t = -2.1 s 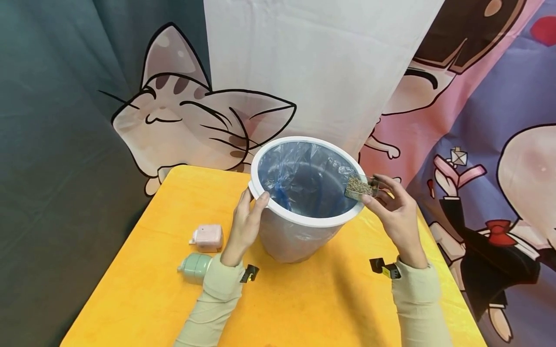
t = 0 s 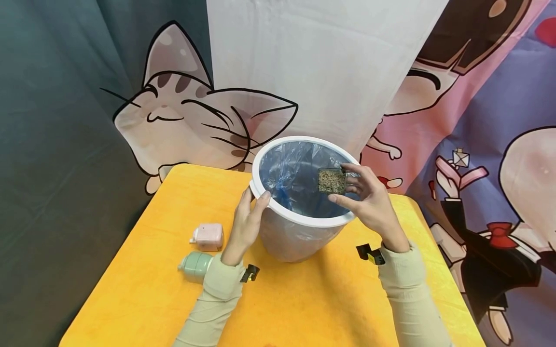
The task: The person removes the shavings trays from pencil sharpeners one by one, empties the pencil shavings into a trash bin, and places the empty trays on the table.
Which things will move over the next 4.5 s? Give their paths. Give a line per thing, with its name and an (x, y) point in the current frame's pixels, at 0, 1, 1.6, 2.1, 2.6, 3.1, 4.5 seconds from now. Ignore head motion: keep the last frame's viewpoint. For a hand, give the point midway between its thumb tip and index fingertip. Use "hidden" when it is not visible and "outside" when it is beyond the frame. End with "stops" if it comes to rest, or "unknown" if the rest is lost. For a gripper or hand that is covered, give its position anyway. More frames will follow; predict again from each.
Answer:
right hand: (337, 182) (329, 179) (327, 178) (326, 177) stops

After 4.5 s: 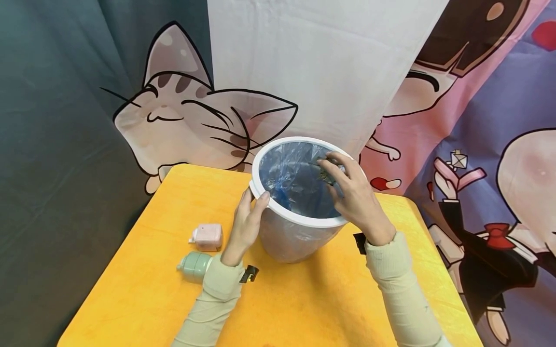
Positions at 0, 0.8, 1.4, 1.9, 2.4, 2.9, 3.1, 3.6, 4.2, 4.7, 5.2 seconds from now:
right hand: (324, 174) (323, 178) (322, 180) (320, 178) (324, 177) (324, 177) (323, 178) (326, 177) (330, 179) (335, 179) (340, 179)

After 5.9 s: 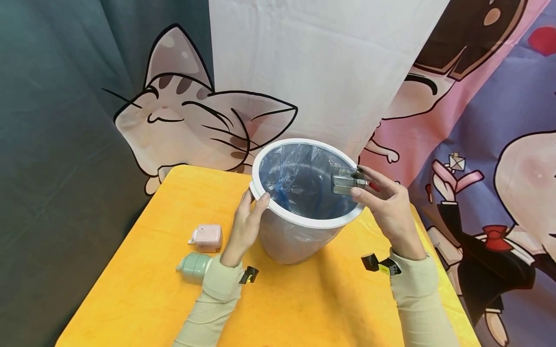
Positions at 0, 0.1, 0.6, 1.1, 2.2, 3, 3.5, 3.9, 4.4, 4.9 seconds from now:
smoky transparent shavings tray: (349, 182) (351, 182) (365, 187) (375, 189) (386, 197) (384, 207) (383, 211) (379, 218) (373, 225) (368, 234)
right hand: (358, 180) (362, 181) (379, 183) (386, 187) (400, 197) (397, 207) (395, 212) (390, 219) (383, 226) (378, 236)

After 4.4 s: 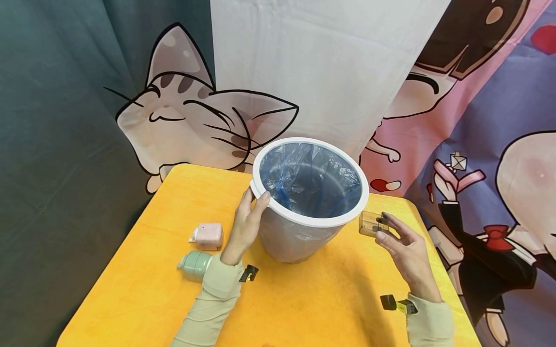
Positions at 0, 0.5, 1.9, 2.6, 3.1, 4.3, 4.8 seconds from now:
smoky transparent shavings tray: (374, 225) (369, 233) (341, 259) (334, 268) (324, 275) (288, 280) (274, 279)
right hand: (384, 225) (378, 235) (349, 260) (340, 269) (330, 275) (292, 281) (278, 280)

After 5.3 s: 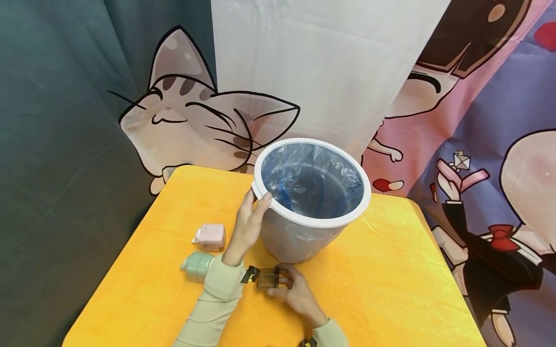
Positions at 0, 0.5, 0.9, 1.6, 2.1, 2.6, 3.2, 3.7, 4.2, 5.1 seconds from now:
left hand: (263, 187) (263, 187) (264, 187) (264, 187) (262, 188) (250, 195) (226, 215) (211, 229) stops
right hand: (272, 281) (269, 282) (266, 283) (268, 285) (267, 287) (265, 281) (259, 275) (249, 271) (241, 267) (233, 262)

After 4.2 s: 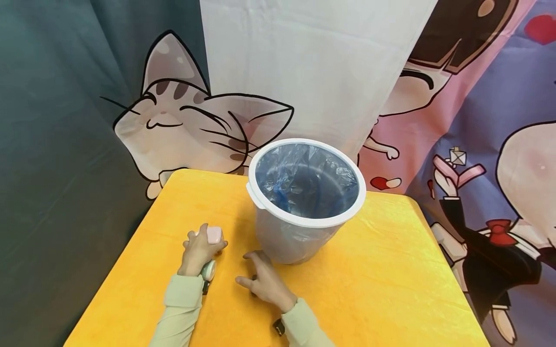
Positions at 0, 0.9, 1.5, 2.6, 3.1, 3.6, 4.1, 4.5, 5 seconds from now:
pink pencil sharpener: (211, 237) (211, 236) (207, 234) (230, 242) stops
left hand: (213, 234) (211, 233) (207, 230) (233, 238) stops
right hand: (238, 270) (230, 265) (229, 261) (232, 249) stops

